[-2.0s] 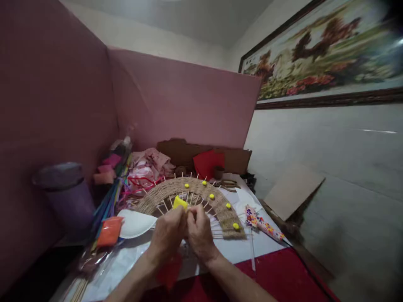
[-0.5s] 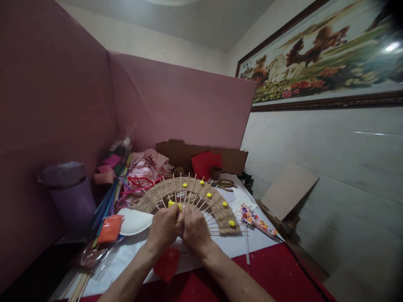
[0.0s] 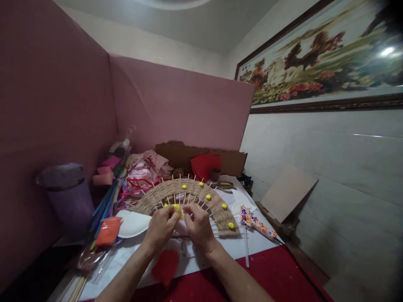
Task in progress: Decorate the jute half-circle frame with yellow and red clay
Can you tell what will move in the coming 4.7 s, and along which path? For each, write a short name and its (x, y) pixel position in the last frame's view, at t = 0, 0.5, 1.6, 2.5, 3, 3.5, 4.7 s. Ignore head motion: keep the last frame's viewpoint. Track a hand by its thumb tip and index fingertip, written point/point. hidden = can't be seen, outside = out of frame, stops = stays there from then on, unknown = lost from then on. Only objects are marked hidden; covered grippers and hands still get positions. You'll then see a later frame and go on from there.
clear plastic packet of yellow clay: (176, 210) (179, 210) (171, 213) (170, 215) (170, 216) (169, 215) (173, 209)
left hand: (176, 213)/(175, 221) (179, 214)/(178, 223) (174, 198)/(169, 209) (172, 198)/(168, 209) (174, 200)/(171, 211) (169, 196)/(167, 209) (170, 196)/(171, 201)
right hand: (188, 214)/(182, 213) (184, 214)/(176, 209) (179, 218)/(178, 220) (174, 223)/(171, 220) (174, 226)/(172, 213) (182, 223)/(175, 215) (179, 214)/(179, 208)

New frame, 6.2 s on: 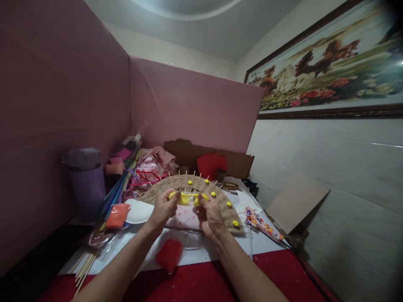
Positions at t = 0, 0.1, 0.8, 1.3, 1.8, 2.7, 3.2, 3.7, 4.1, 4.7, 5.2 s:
clear plastic packet of yellow clay: (181, 200) (173, 192) (180, 198) (182, 200) (175, 196) (177, 198) (180, 200) (185, 201) (185, 203) (182, 203) (181, 204)
small lump of yellow clay: (200, 199) (210, 195) (203, 203) (199, 205) (202, 200) (206, 206) (201, 210) (205, 208) (205, 207) hidden hidden
left hand: (180, 190)/(175, 198) (173, 186)/(168, 194) (177, 189)/(172, 197) (181, 192)/(176, 200) (176, 187)/(171, 196) (177, 188)/(174, 202) (178, 190)/(178, 203) (183, 194)/(182, 205) (193, 208)/(187, 203) (191, 211)/(187, 206) (193, 209)/(184, 209)
right hand: (199, 194)/(202, 196) (207, 189)/(211, 193) (192, 198)/(191, 197) (190, 201)/(188, 202) (205, 188)/(203, 192) (195, 194)/(193, 195) (188, 204)/(185, 203) (196, 198)/(196, 204) (194, 198)/(195, 203) (187, 203)/(183, 198) (190, 201)/(181, 207)

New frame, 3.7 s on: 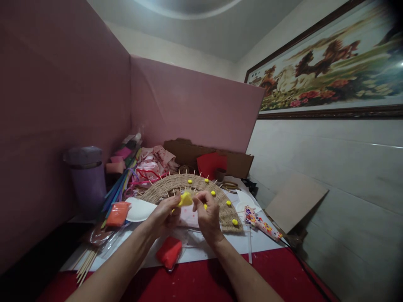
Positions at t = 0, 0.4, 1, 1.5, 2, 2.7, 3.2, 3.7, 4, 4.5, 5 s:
clear plastic packet of yellow clay: (185, 200) (185, 202) (182, 202) (182, 202) (181, 209) (180, 209) (182, 207) stops
left hand: (183, 193)/(182, 204) (193, 207)/(188, 202) (191, 210)/(188, 204) (193, 208)/(184, 207) (190, 204)/(187, 208) (187, 194)/(186, 206) (189, 196)/(187, 202) stops
right hand: (196, 197)/(196, 202) (194, 197)/(195, 202) (187, 202)/(184, 197) (190, 199)/(182, 206) (190, 202)/(182, 209) (189, 201)/(191, 204) stops

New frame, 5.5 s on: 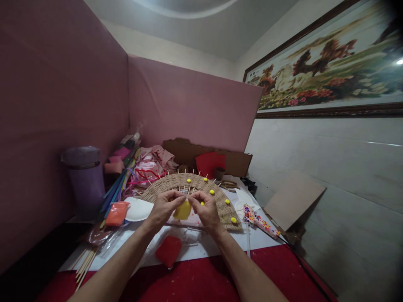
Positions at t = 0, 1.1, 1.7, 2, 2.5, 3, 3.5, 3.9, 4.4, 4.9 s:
clear plastic packet of yellow clay: (183, 209) (183, 207) (181, 211) (182, 208) (181, 207) (162, 239) stops
small lump of yellow clay: (203, 204) (202, 203) (200, 206) (203, 204) (203, 204) (198, 202) (194, 201) (191, 198) (182, 200) (174, 195)
left hand: (187, 197)/(186, 200) (184, 195)/(183, 199) (187, 197)/(183, 201) (184, 194)/(181, 199) (178, 189)/(178, 193) (165, 184)/(165, 180) (175, 192)/(175, 199) (184, 193)/(183, 200) (191, 200)/(191, 201) (185, 195)/(183, 194)
right hand: (190, 197)/(190, 202) (190, 198)/(190, 199) (187, 198)/(187, 204) (191, 197)/(192, 204) (190, 195)/(191, 201) (181, 202)/(180, 210) (184, 201)/(190, 194) (192, 194)/(190, 190) (183, 209)/(184, 188) (185, 205)/(182, 194)

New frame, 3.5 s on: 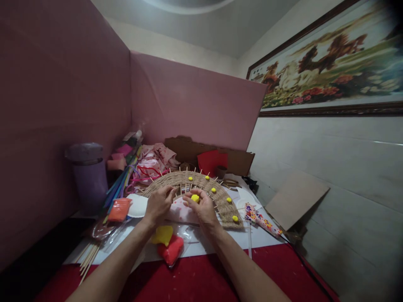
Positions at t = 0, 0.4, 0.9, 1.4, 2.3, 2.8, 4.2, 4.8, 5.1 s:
small lump of yellow clay: (195, 198) (192, 195) (184, 198) (176, 193) (175, 190) (176, 194) (184, 192) (173, 181) (172, 180)
left hand: (177, 189)/(176, 197) (185, 191)/(185, 197) (192, 198)/(192, 198) (186, 193)/(185, 191) (185, 191)/(180, 183) (179, 183)/(180, 186) (184, 190)/(187, 185) (177, 182)/(178, 175) (175, 181)/(176, 174)
right hand: (186, 198)/(192, 192) (194, 192)/(191, 187) (185, 206)/(185, 185) (187, 202)/(184, 191) (188, 201)/(182, 195) (189, 201)/(184, 196) (183, 208)/(178, 209) (180, 211)/(176, 214) (183, 213)/(177, 215)

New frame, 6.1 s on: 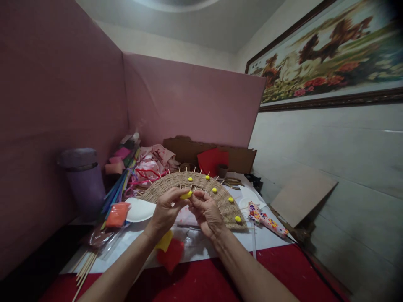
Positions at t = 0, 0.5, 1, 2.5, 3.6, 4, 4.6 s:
small lump of yellow clay: (186, 195) (186, 192) (180, 193) (172, 197) (189, 196) (194, 195) (197, 192)
left hand: (189, 199)/(189, 190) (185, 197)/(188, 188) (182, 192)/(182, 192) (181, 191)/(179, 196) (180, 187)/(191, 188) (185, 195)/(184, 197) (186, 195)/(184, 197)
right hand: (192, 197)/(197, 193) (192, 196)/(197, 194) (194, 193)/(194, 195) (189, 203)/(186, 204) (191, 201)/(191, 196) (192, 201)/(193, 194) (197, 198)/(197, 190)

